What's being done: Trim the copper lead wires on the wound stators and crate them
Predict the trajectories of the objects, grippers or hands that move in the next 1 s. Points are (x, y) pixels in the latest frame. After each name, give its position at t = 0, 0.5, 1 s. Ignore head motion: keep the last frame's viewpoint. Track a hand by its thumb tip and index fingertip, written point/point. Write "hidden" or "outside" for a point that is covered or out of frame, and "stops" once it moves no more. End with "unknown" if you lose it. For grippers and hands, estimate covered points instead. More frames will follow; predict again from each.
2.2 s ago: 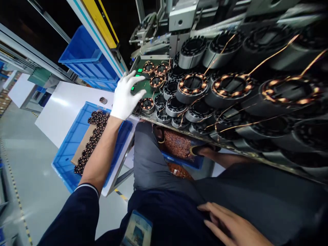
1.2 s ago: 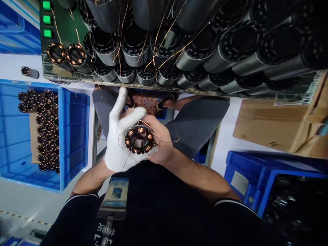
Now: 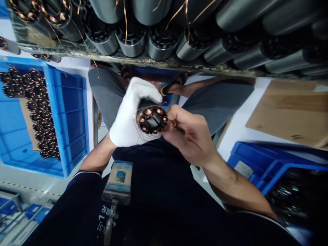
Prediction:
copper-wound stator: (152, 120) (153, 117) (149, 109)
left hand: (169, 129)/(154, 95) (161, 111)/(168, 110) (169, 106)/(161, 102)
right hand: (168, 137)/(171, 138) (168, 138)/(177, 148) (163, 150)/(174, 162)

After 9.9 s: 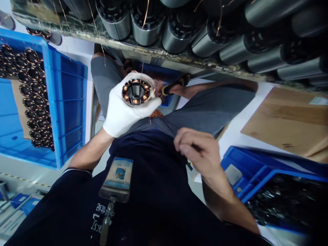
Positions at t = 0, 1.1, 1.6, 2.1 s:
copper-wound stator: hidden (150, 123) (157, 138) (173, 133)
right hand: (173, 144)/(183, 154) (174, 121)/(167, 122) (170, 134)/(183, 142) (181, 134)/(190, 141)

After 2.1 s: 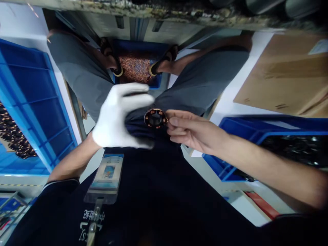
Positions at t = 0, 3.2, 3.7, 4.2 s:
copper-wound stator: hidden hidden (118, 107) (125, 100)

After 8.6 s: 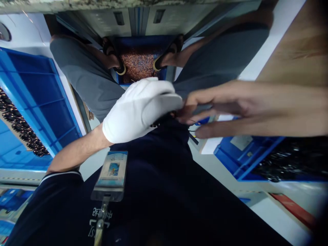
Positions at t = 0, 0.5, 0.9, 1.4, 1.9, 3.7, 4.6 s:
copper-wound stator: (161, 119) (163, 111) (167, 111) (167, 99) (136, 96) (132, 108) (140, 105)
blue-handled wire cutters: hidden hidden hidden outside hidden (124, 82) (155, 109)
left hand: (174, 118)/(176, 109) (168, 116)/(172, 104) (180, 123)/(176, 116) (183, 111)/(176, 92) (165, 98)/(147, 73) (134, 129)/(137, 114) (151, 115)/(143, 105)
right hand: (187, 135)/(182, 128) (189, 127)/(196, 115) (207, 117)/(211, 123) outside (285, 90)/outside (132, 126)/(134, 98) (176, 112)/(150, 97)

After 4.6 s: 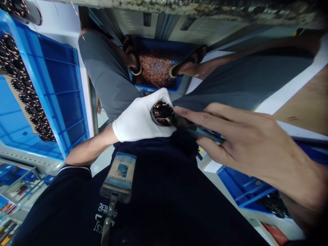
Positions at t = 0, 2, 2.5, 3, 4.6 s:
copper-wound stator: (162, 113) outside hidden hidden hidden
blue-handled wire cutters: (195, 128) hidden hidden (151, 111) (182, 109)
left hand: (172, 126)/(166, 115) outside (8, 79)/(18, 87) outside unknown

